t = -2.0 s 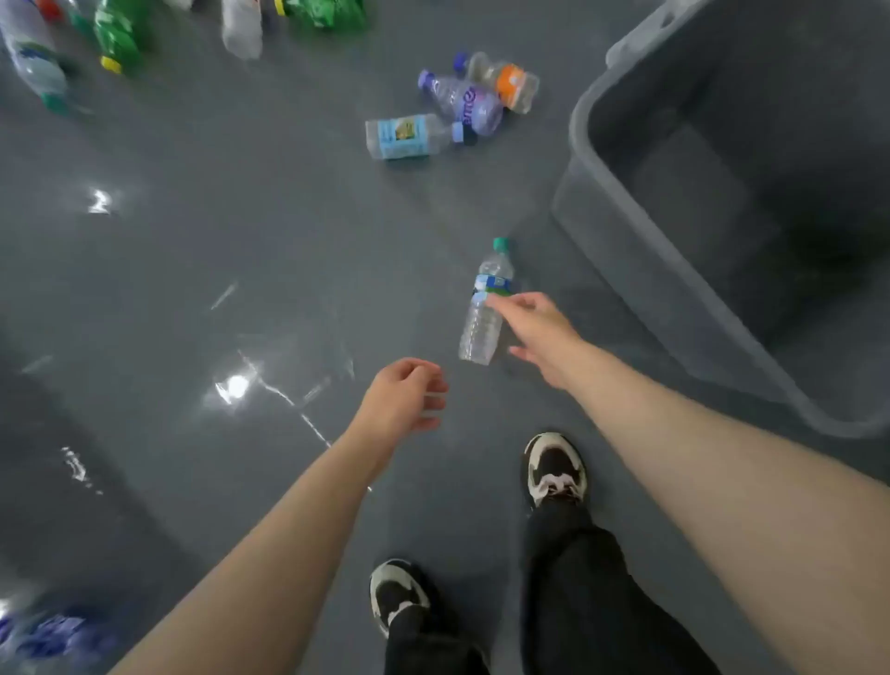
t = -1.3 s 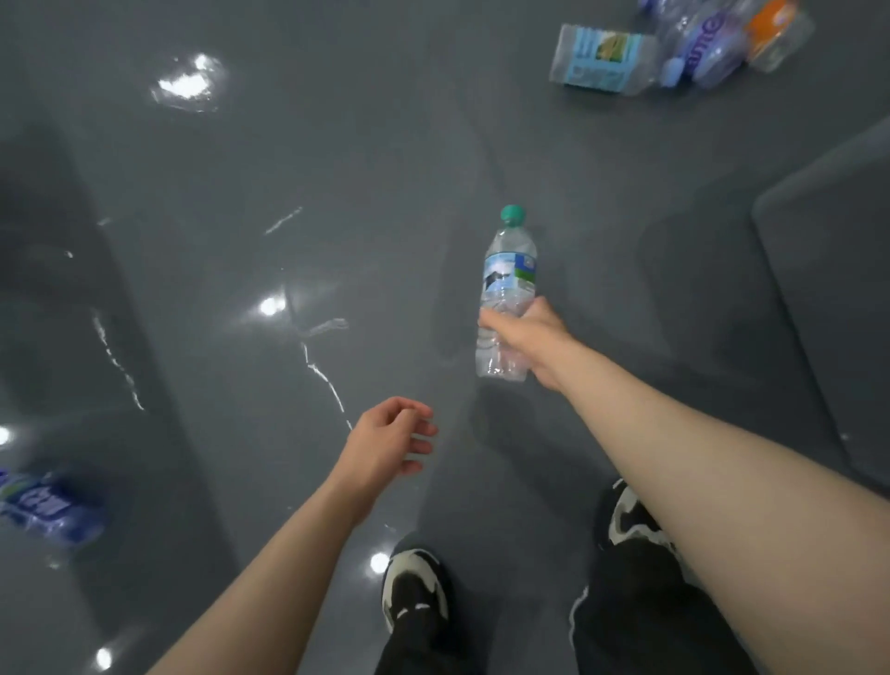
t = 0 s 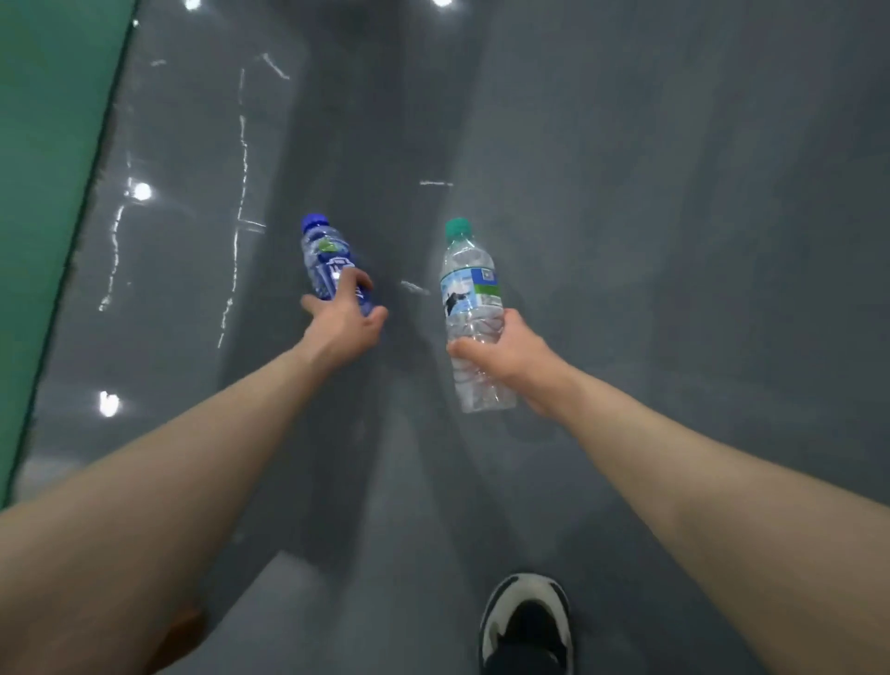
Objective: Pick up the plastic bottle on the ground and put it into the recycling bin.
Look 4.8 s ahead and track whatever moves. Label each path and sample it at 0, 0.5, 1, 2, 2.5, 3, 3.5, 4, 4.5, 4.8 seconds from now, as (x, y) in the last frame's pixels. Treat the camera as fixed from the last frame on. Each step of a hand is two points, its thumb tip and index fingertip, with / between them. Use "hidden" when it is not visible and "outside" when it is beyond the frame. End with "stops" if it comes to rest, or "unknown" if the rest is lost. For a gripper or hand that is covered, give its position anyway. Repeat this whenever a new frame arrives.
clear bottle with green cap and blue picture label: (474, 315) outside hidden hidden hidden hidden hidden hidden hidden hidden
dark blue Mizone bottle: (334, 266) outside hidden hidden hidden hidden hidden hidden hidden hidden

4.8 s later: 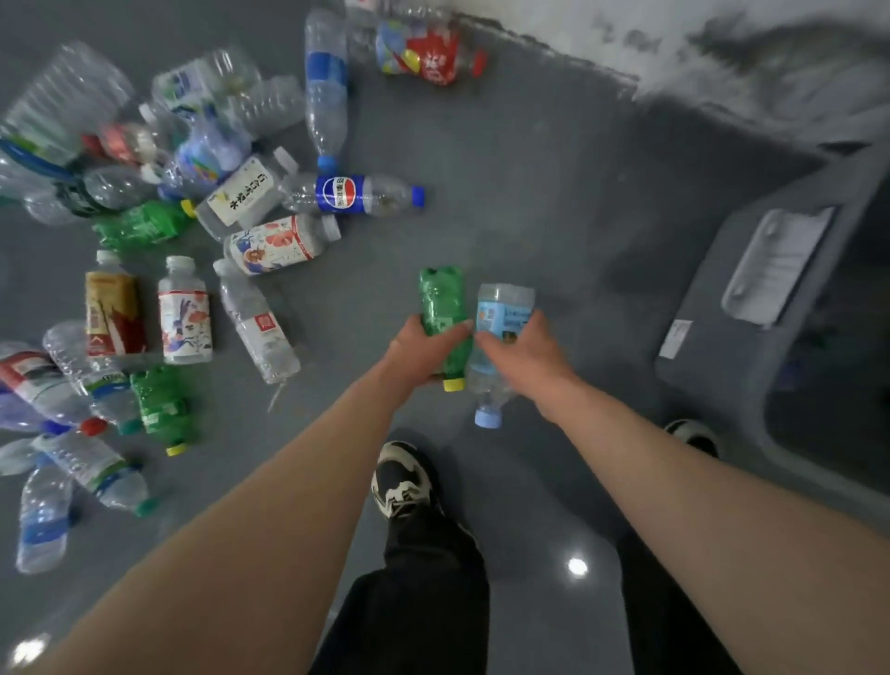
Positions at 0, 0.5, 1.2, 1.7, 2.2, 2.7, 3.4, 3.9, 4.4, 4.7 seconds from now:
clear bottle with light blue label and cap: (498, 348) outside (848, 313) stops
green soda bottle with yellow cap: (445, 323) (792, 269) (889, 369) stops
Pepsi bottle: (353, 195) (353, 195) (353, 195) (353, 195) (390, 258) outside hidden hidden hidden hidden
white tea bottle with orange fruit label: (280, 244) (280, 244) (280, 244) (280, 244) (331, 220) (856, 115) outside hidden hidden hidden
clear bottle with white cap and red-white label: (400, 7) (400, 7) (400, 7) (400, 7) (400, 7) (400, 7) (400, 7) (400, 7) (399, 89) (542, 113)
iced tea bottle with colourful red label: (417, 52) (417, 52) (417, 52) (417, 52) (417, 52) (417, 52) (417, 52) (417, 52) (423, 175) (634, 183)
left hand: (477, 322)/(447, 325) outside (451, 196)/(429, 204) (265, 216)/(237, 219) (363, 232)/(324, 148) outside/(783, 81) (716, 101)/(652, 148) (344, 33)/outside (425, 108)/(406, 58) (609, 68)/(561, 67)
right hand: (479, 329)/(510, 321) outside (565, 183)/(588, 158) (333, 200)/(341, 158) (358, 268)/(393, 244) (875, 140)/(889, 137) (832, 172)/(842, 141) (417, 75)/(428, 29) (419, 207)/(456, 185) (585, 180)/(618, 205)

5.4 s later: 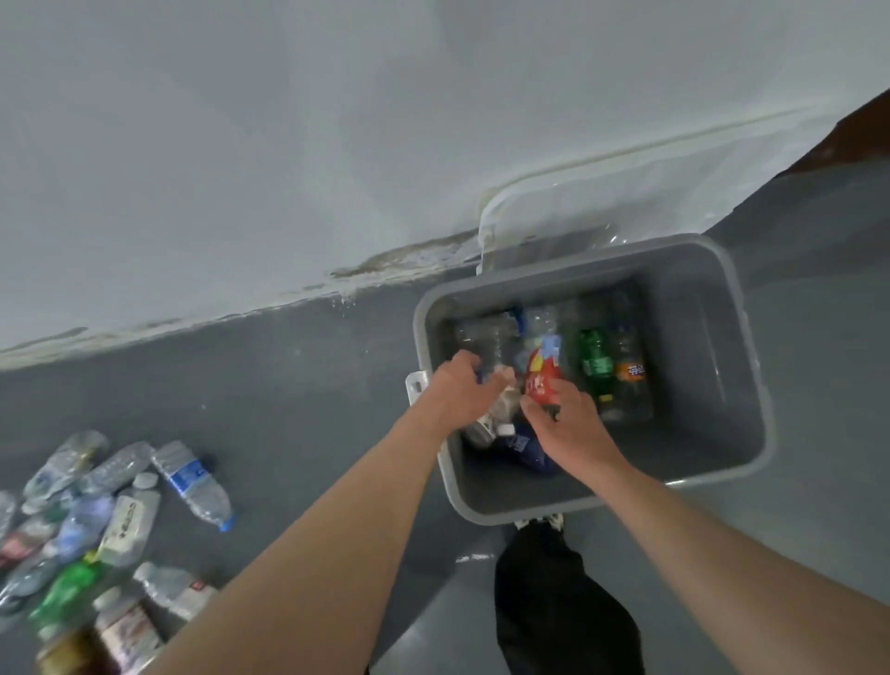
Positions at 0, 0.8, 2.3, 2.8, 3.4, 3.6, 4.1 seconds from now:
clear bottle with white cap and red-white label: (492, 373) hidden (496, 349) stops
water bottle with blue label and blue cap: (192, 484) (192, 484) (588, 361) (629, 353) stops
clear bottle with red square logo: (181, 592) (181, 592) (555, 359) (478, 394) hidden hidden hidden
white tea bottle with purple-red picture label: (128, 633) (128, 633) (128, 633) (128, 633) (128, 633) (123, 627) (129, 592)
clear bottle with white label and black characters: (128, 522) (128, 522) (128, 522) (128, 522) (128, 522) (120, 525) (167, 550)
left hand: (511, 369)/(479, 370) (120, 595)/(111, 621) (577, 358)/(513, 343) (305, 434)/(313, 438) (91, 670)/outside (140, 628)/(125, 647) (149, 583)/(158, 584)
right hand: (519, 390)/(538, 383) (150, 525)/(162, 489) (584, 376)/(635, 335) (307, 485)/(319, 435) (86, 588)/(68, 551) (127, 553)/(97, 537) (128, 578)/(172, 540)

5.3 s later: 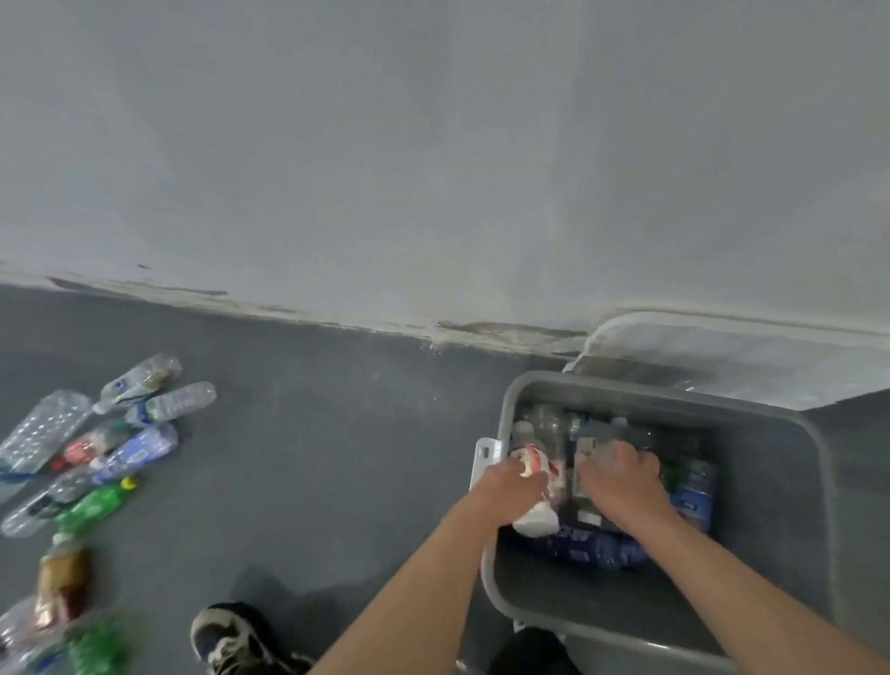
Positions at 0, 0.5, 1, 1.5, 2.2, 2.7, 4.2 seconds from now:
white tea bottle with purple-red picture label: (531, 480) hidden hidden hidden hidden (518, 501) (518, 501)
purple-tinted Ganten bottle: (136, 452) (136, 452) (136, 452) (152, 461) (194, 477) (561, 505) hidden
small water bottle with green cap and green-blue label: (167, 405) (167, 405) (167, 405) (164, 430) (208, 458) (610, 538) hidden
left hand: (539, 473)/(523, 478) (107, 547)/(117, 549) (18, 507)/(39, 512) (134, 436)/(160, 452) (153, 472)/(156, 475) (586, 553)/(546, 515) (47, 426)/(57, 439)
right hand: (571, 454)/(602, 453) (146, 482)/(191, 451) (50, 449)/(84, 417) (140, 444)/(168, 421) (152, 477)/(196, 454) (560, 549)/(614, 540) (107, 406)/(103, 365)

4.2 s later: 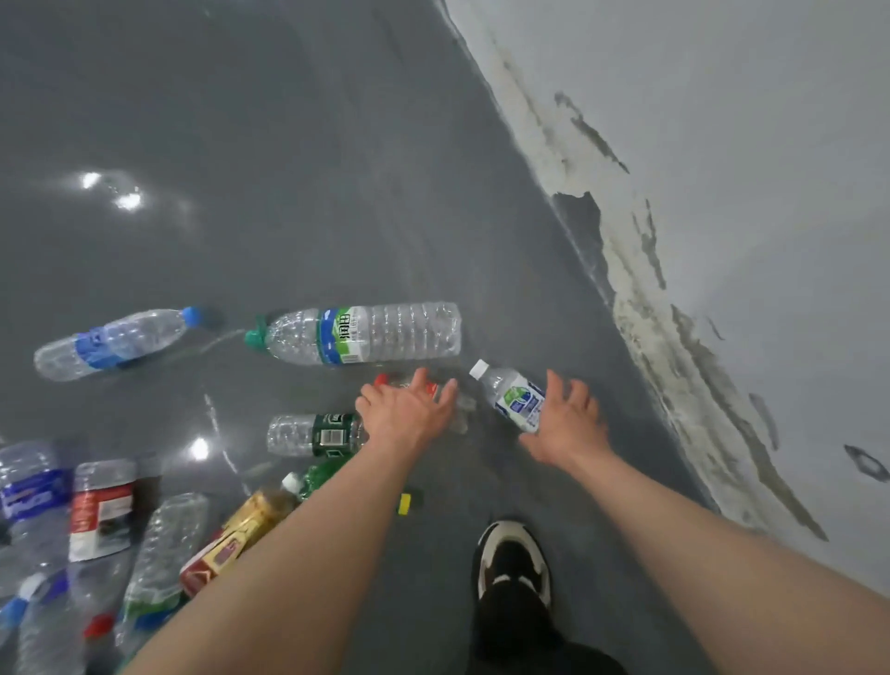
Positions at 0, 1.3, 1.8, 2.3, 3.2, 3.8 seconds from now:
small cola bottle with red cap and label: (423, 397) outside hidden hidden hidden hidden
white-capped bottle with white, blue and green label: (520, 399) outside hidden hidden hidden hidden
green soda bottle with yellow cap: (334, 476) (334, 476) (334, 476) (334, 476) (334, 476) (290, 606)
clear bottle with dark green label and white cap: (327, 434) (327, 434) (327, 434) (327, 434) (327, 434) (321, 513)
right hand: (519, 438)/(555, 375) outside unknown

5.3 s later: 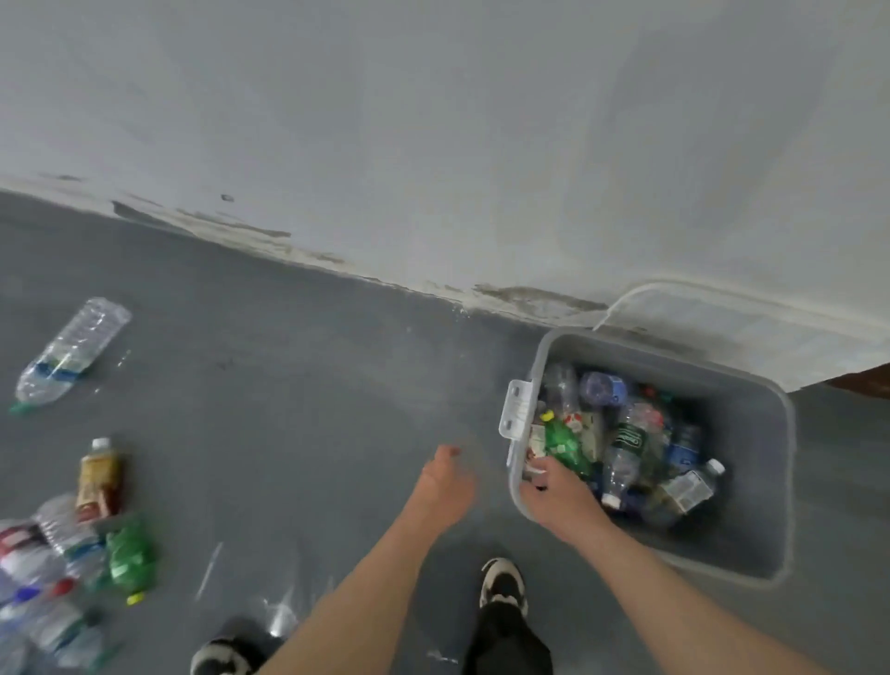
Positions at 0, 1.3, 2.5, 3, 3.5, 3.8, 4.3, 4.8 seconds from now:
small water bottle with green cap and green-blue label: (74, 540) (74, 540) (489, 491) (580, 439) hidden hidden hidden hidden
green soda bottle with yellow cap: (131, 560) (111, 564) (529, 508) (619, 485) hidden hidden hidden hidden
water bottle with red cap and red-white label: (28, 554) (28, 554) (28, 554) (28, 554) (28, 554) (28, 554) (39, 545) outside
yellow and red tea bottle with white cap: (99, 482) (99, 482) (99, 482) (99, 482) (99, 482) (99, 482) (102, 481) (36, 476)
left hand: (473, 477)/(457, 455) (92, 542)/(39, 545) (504, 524)/(476, 497) (448, 524)/(428, 497) outside outside (56, 543)/(32, 566) outside/(8, 520)
right hand: (519, 483)/(527, 467) (104, 583)/(145, 545) (497, 511)/(525, 504) (470, 520)/(494, 500) outside/(32, 562) outside/(20, 527) (84, 505)/(119, 462) (7, 513)/(69, 466)

